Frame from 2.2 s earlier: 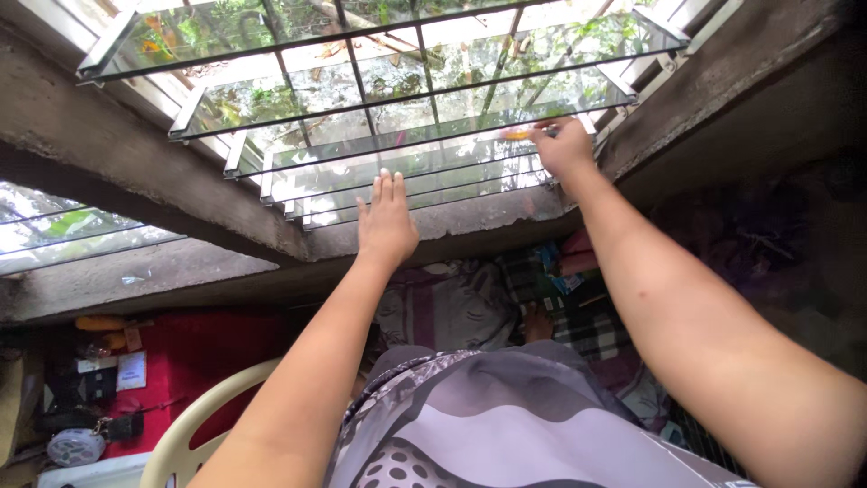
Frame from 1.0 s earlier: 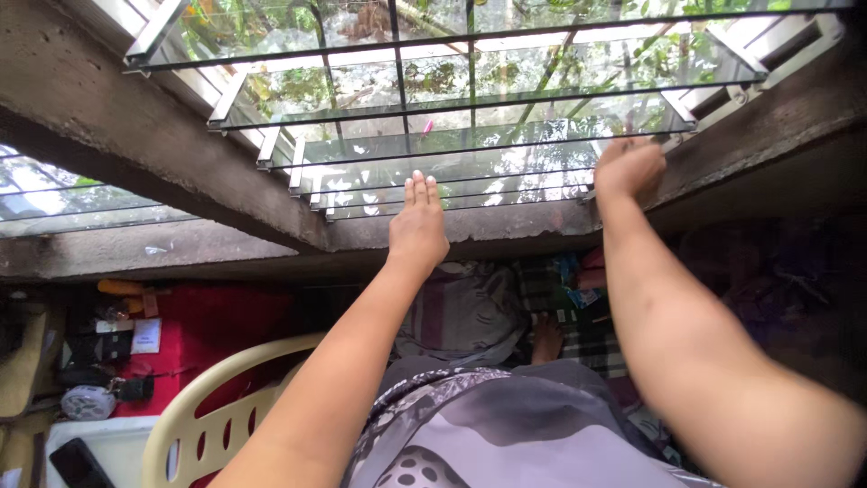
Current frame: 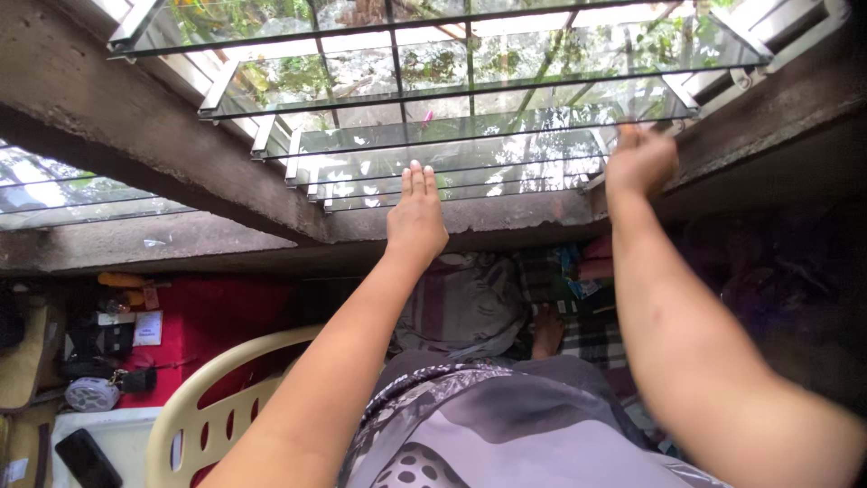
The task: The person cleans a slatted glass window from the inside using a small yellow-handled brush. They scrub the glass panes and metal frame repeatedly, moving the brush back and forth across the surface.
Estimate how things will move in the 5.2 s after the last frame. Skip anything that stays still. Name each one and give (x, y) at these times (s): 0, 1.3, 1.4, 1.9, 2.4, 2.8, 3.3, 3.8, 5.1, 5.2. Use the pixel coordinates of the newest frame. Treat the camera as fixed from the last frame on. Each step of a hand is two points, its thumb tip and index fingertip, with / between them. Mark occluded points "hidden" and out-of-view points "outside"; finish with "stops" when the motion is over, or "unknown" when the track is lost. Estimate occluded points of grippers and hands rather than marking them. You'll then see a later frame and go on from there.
small yellow-handled brush: (653, 133) (628, 134) (622, 115) (559, 134) (571, 118) (614, 115) (549, 151) (644, 149) (587, 119) (570, 113)
right hand: (626, 134)/(626, 138) (624, 132)/(623, 132) (623, 111)/(624, 112) (582, 142)/(583, 136) (594, 130)/(604, 129) (602, 122)/(608, 123) (571, 153)/(573, 143) (624, 142)/(618, 136) (592, 116)/(595, 123) (571, 132)/(576, 138)

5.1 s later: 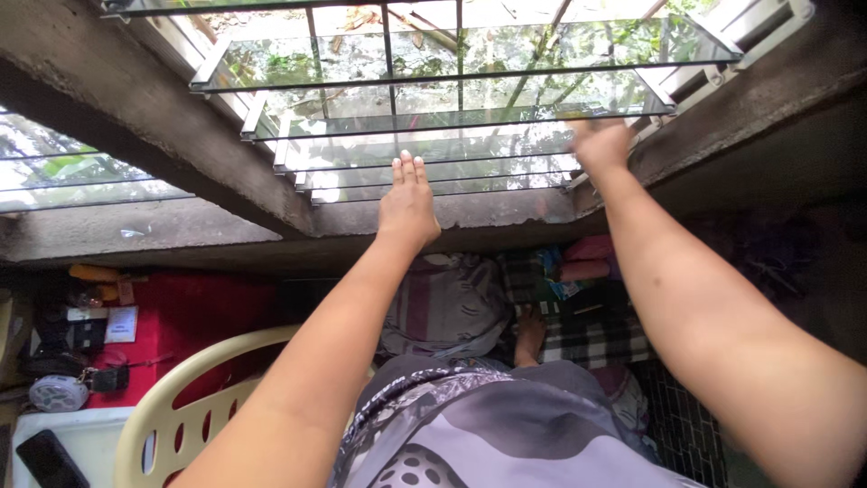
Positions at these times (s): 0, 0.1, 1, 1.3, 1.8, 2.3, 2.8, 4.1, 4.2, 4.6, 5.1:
small yellow-handled brush: (577, 117) (560, 110) (577, 122) (543, 133) (571, 140) (574, 149) (533, 152) (585, 131) (592, 134) (564, 129) (557, 120)
right hand: (582, 113)/(585, 120) (561, 129)/(566, 136) (572, 126)/(580, 124) (561, 141)/(561, 132) (570, 147)/(570, 140) (565, 147)/(569, 147) (551, 155)/(550, 155) (580, 134)/(573, 131) (582, 128)/(586, 141) (557, 126)/(562, 127) (546, 125)/(549, 126)

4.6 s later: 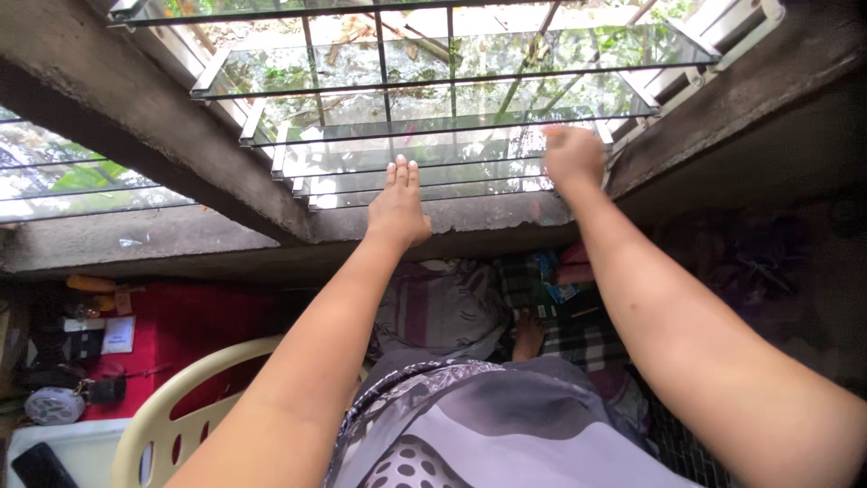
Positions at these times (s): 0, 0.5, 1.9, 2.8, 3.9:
small yellow-handled brush: (554, 131) (548, 123) (548, 144) (607, 151) (488, 146)
left hand: (425, 219)/(409, 160) (422, 219)/(409, 161) (426, 220)/(410, 162) (420, 217)/(414, 163) (500, 156)/(506, 167)
right hand: (548, 129)/(553, 130) (537, 129)/(540, 129) (557, 145)/(562, 140) (587, 150)/(582, 149) (533, 161)/(537, 167)

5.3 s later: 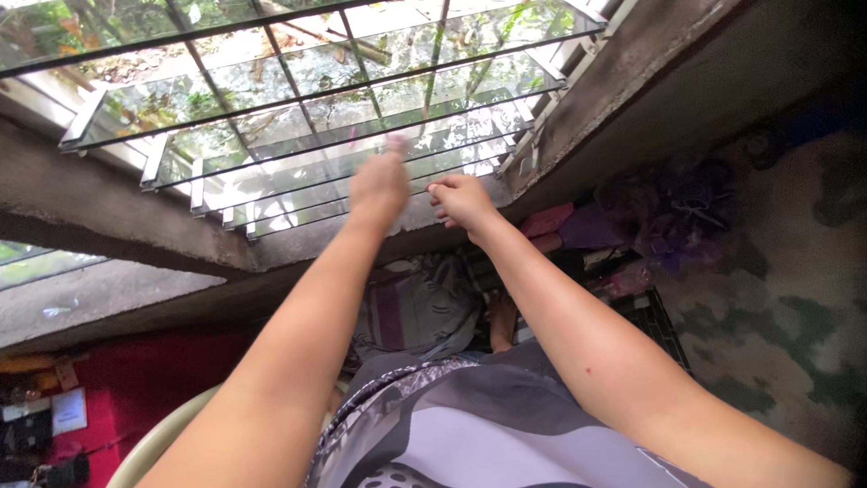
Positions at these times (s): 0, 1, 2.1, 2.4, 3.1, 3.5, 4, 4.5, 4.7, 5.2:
small yellow-handled brush: (396, 148) (419, 145) (429, 144) (495, 122) (413, 138) (436, 114) (452, 124) (399, 160) (447, 148) (397, 177)
left hand: (391, 161)/(393, 147) (415, 172)/(417, 159) (367, 223)/(340, 178) (367, 227)/(343, 181) (366, 231)/(342, 182) (368, 232)/(345, 183) (366, 240)/(346, 184) (346, 235)/(326, 186) stops
right hand: (430, 188)/(426, 191) (426, 180)/(418, 192) (442, 145)/(451, 138) (483, 120)/(499, 123) (431, 141)/(446, 130) (435, 130)/(460, 127) (435, 135)/(441, 130) (417, 161)/(421, 150) (425, 151)/(437, 152) (418, 181)/(412, 165)

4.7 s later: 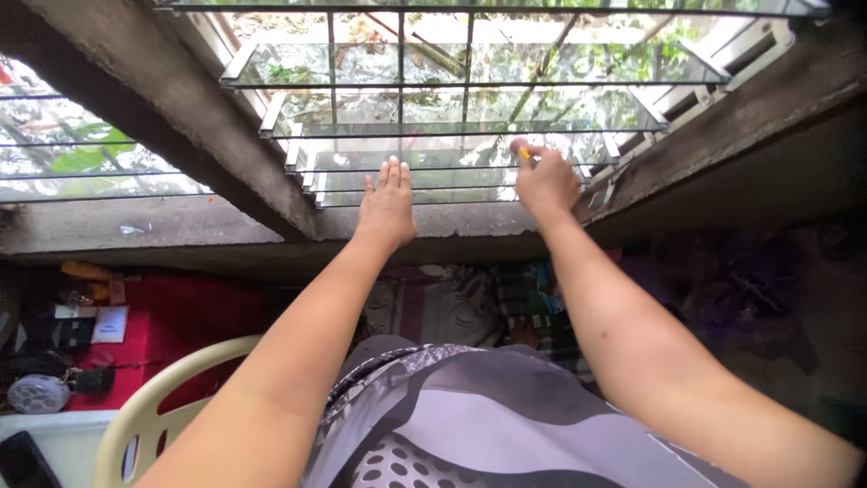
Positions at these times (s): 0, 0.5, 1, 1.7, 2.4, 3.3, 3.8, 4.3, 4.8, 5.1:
small yellow-handled brush: (524, 153) (473, 169) (546, 152) (507, 148) (575, 148) (556, 128) (533, 131) (470, 149) (506, 151) (480, 152)
right hand: (504, 151)/(513, 155) (493, 176)/(489, 162) (541, 168)/(535, 152) (519, 167)/(513, 151) (581, 161)/(578, 145) (563, 141)/(584, 143) (520, 138)/(542, 139) (478, 162)/(478, 153) (494, 159)/(495, 149) (475, 162)/(477, 150)

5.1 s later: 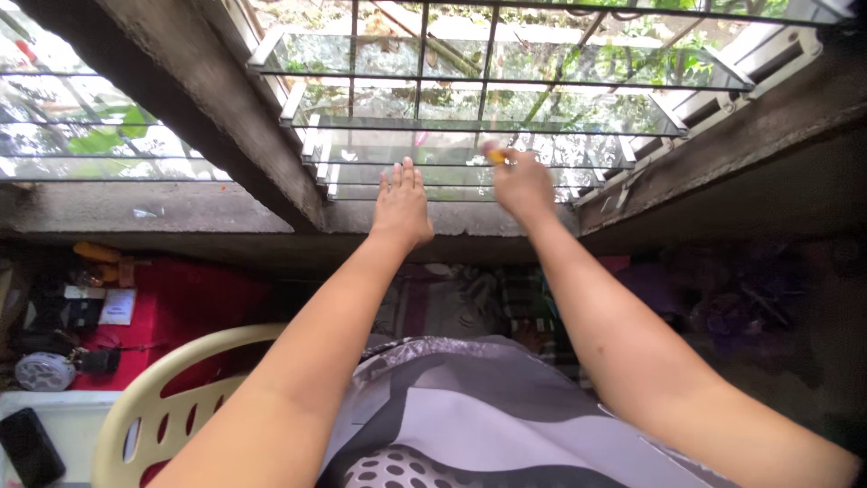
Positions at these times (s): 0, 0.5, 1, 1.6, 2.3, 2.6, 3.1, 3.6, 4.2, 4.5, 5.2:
small yellow-handled brush: (499, 156) (507, 153) (470, 147) (477, 131) (420, 121) (433, 125) (537, 120) (553, 139) (538, 151) (442, 156) (445, 144)
left hand: (421, 219)/(411, 168) (425, 217)/(412, 168) (430, 219)/(412, 170) (427, 210)/(411, 166) (429, 209)/(415, 166) (429, 211)/(416, 166) (428, 212)/(415, 167) (427, 212)/(414, 167) (427, 209)/(413, 177) (434, 159)/(446, 166) (441, 154)/(431, 150)
right hand: (493, 166)/(495, 153) (492, 155)/(496, 154) (466, 154)/(466, 144) (467, 139)/(478, 143) (422, 128)/(443, 118) (443, 134)/(458, 131) (523, 127)/(532, 133) (547, 144)/(549, 137) (528, 155)/(522, 140) (447, 167)/(450, 154) (470, 175)/(471, 153)

